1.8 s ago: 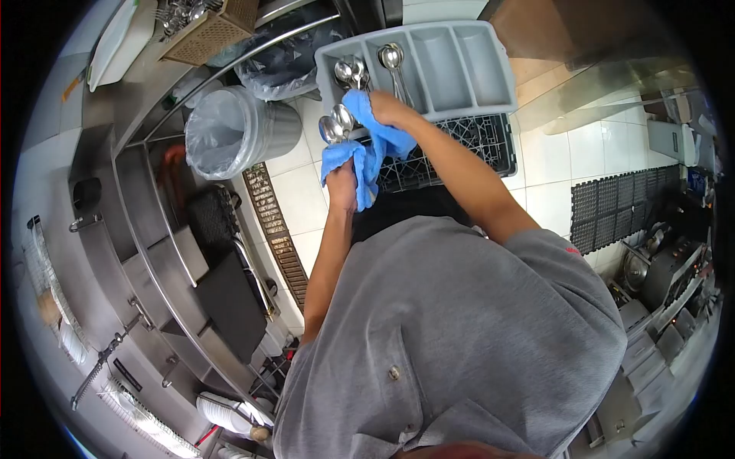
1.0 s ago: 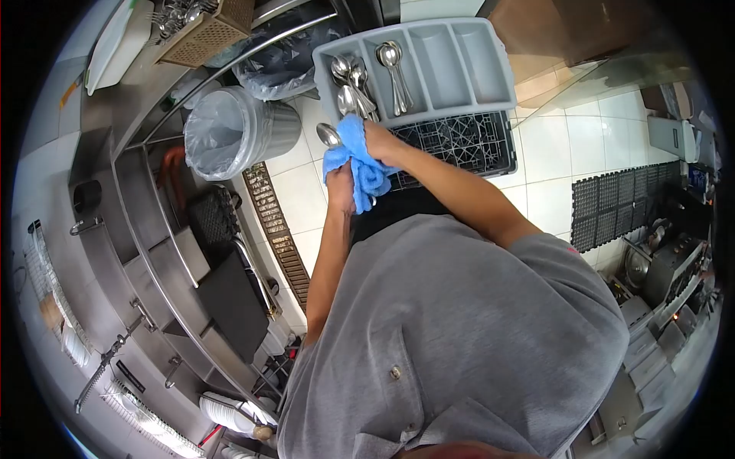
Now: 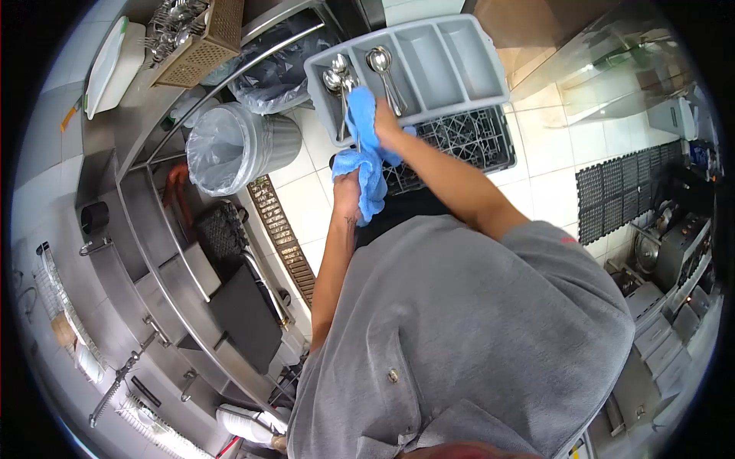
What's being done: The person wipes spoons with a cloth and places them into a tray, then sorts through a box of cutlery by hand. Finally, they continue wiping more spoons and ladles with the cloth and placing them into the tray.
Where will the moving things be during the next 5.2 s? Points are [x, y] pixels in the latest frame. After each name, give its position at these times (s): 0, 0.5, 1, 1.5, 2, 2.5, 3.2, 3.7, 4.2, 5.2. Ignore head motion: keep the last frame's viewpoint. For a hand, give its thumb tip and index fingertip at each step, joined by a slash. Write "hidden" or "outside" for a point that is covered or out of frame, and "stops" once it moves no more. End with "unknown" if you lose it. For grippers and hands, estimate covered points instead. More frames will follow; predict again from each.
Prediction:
blue cloth: [365, 161] [371, 163] [360, 165] [349, 165] [330, 148] [347, 103] [412, 73] [426, 76] [410, 148] [299, 83]
metal spoon: [356, 129] [350, 101] [345, 78] [343, 86] [343, 86] hidden hidden hidden hidden hidden
left hand: [357, 164]/[363, 158] [353, 159]/[364, 157] [352, 167]/[360, 164] [344, 165]/[354, 163] [326, 150]/[335, 147] [274, 107]/[286, 99] [373, 58]/[370, 53] [366, 75]/[368, 65] [321, 193]/[328, 174] [157, 102]/[160, 101]
right hand: [353, 111]/[348, 112] [346, 121]/[348, 119] [347, 120]/[351, 117] [347, 134]/[358, 134] [358, 115]/[366, 112] [458, 57]/[451, 51] [450, 105]/[470, 105] [500, 109]/[502, 104] [538, 46]/[536, 38] [167, 14]/outside

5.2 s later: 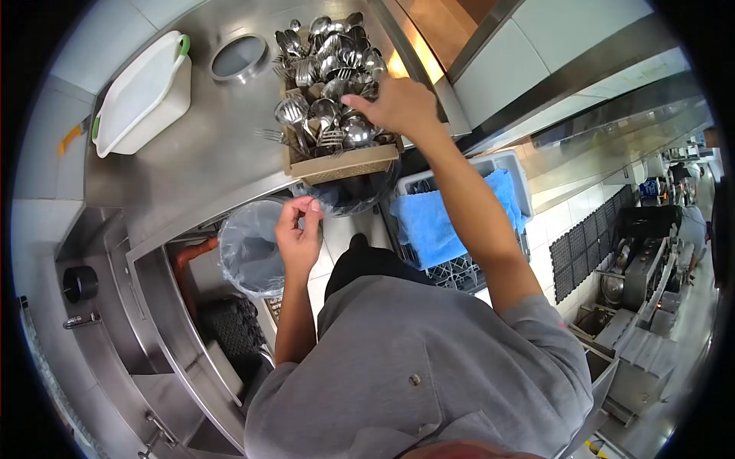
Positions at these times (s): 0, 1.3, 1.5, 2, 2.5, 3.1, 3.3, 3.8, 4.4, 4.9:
bunch of metal spoons: hidden [232, 125] [230, 109] [223, 114] [227, 83] [232, 94] [242, 77] [218, 80] [256, 40] [247, 56]
left hand: [314, 205]/[313, 203] [231, 96]/[258, 101] [220, 74]/[253, 69] [216, 85]/[233, 87] [212, 53]/[229, 58] [227, 63]/[232, 61] [232, 49]/[253, 51] [211, 42]/[227, 44] [239, 11]/[259, 5] [248, 21]/[249, 37]
right hand: [364, 95]/[389, 92] [319, 97]/[325, 91] [298, 68]/[294, 64] [318, 100]/[322, 94] [305, 31]/[308, 34] [341, 89]/[338, 74] [321, 35]/[330, 33] [317, 58]/[315, 55] outside [345, 56]/[340, 55]

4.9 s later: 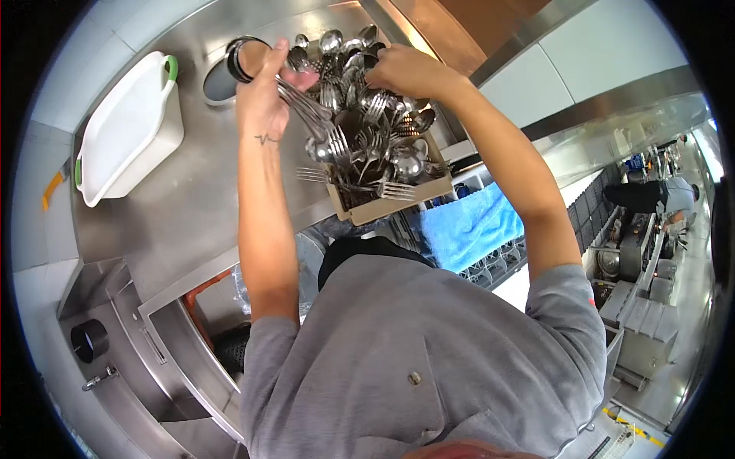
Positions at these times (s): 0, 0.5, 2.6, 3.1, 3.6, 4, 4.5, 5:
bunch of metal spoons: [281, 87] [313, 74] hidden [314, 93] [329, 63] [311, 90] [277, 114] [219, 151]
left hand: [280, 42]/[283, 62] [322, 35]/[331, 39] unknown
right hand: [382, 83]/[374, 81] outside unknown

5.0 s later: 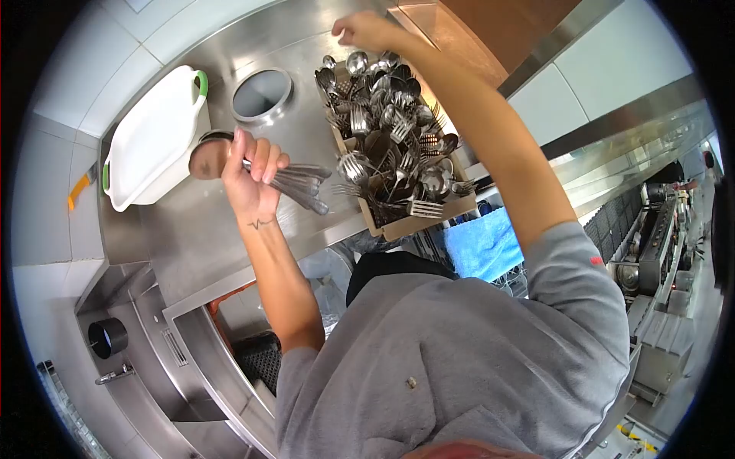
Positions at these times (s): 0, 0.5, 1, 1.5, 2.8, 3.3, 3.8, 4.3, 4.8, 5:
bunch of metal spoons: [258, 171] [252, 190] [262, 144] [261, 135] [284, 107] [280, 120] [284, 97] [308, 111] [300, 124] [300, 115]
left hand: [236, 133]/[248, 157] [235, 157]/[235, 173] [254, 107]/[261, 111] [255, 102]/[251, 104] [280, 74]/[277, 67] [275, 87]/[270, 96] [284, 64]/[284, 59] [299, 69]/[293, 70] [287, 90]/[284, 99] [288, 78]/[302, 80]
right hand: [339, 39]/[333, 31] [344, 66]/[331, 70] [322, 18]/[319, 15] [317, 73]/[312, 73] [375, 61]/[376, 63] [380, 75]/[370, 75] outside [327, 49]/[308, 28] [403, 60]/[397, 57] [390, 2]/outside

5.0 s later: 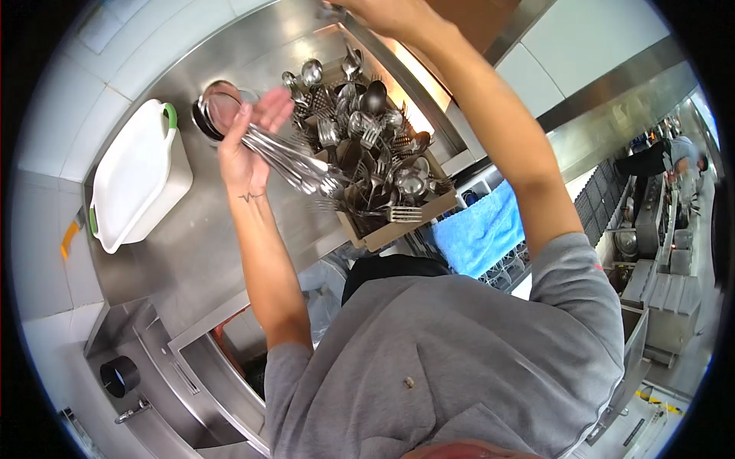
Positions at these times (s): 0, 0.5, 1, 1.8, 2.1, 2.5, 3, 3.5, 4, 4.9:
bunch of metal spoons: [262, 142] [262, 152] [264, 142] [240, 149] [243, 126] [235, 167] [244, 176] [265, 134] [231, 176] [258, 161]
left hand: [244, 107]/[258, 106] [242, 111]/[243, 115] [249, 110]/[252, 115] [226, 118]/[227, 126] [227, 88]/[238, 87] [219, 134]/[222, 135] [230, 141]/[231, 146] [244, 104]/[256, 98] [215, 145]/[216, 149] [243, 126]/[244, 119]
right hand: [335, 8]/[332, 6] [375, 77]/[373, 73] [377, 78]/[371, 72] [350, 48]/[341, 49] [234, 47]/[230, 49] [339, 102]/[341, 97] [334, 96]/[330, 92] [236, 88]/[245, 85] [329, 123]/[332, 111] [348, 77]/[339, 75]

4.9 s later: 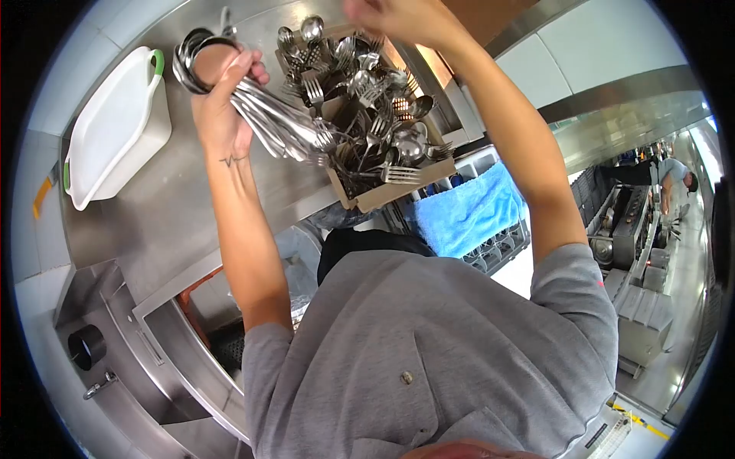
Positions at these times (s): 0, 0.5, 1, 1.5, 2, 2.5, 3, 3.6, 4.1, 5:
blue cloth: [469, 212] [469, 212] [469, 212] [469, 212] [469, 212] [469, 212] [469, 212] [544, 227] [531, 227] [514, 255]
bunch of metal spoons: [250, 98] [252, 102] [269, 105] [287, 111] [473, 264] [509, 310] [524, 264] [509, 259] [508, 271] [499, 260]
left hand: [241, 57]/[243, 51] [233, 67]/[240, 54] [252, 68]/[261, 59] [249, 72]/[270, 65] [465, 233]/[460, 217] [516, 307]/[514, 309] [432, 237]/[414, 236] [490, 269]/[488, 258] [481, 253]/[485, 247] [495, 250]/[491, 252]
right hand: [363, 26]/[354, 22] [398, 21]/[387, 10] outside [242, 51]/[233, 25] [483, 252]/[462, 206] [515, 302]/[506, 275] [521, 255]/[514, 247] [502, 255]/[501, 247] [504, 278]/[497, 261] [534, 256]/[514, 237]

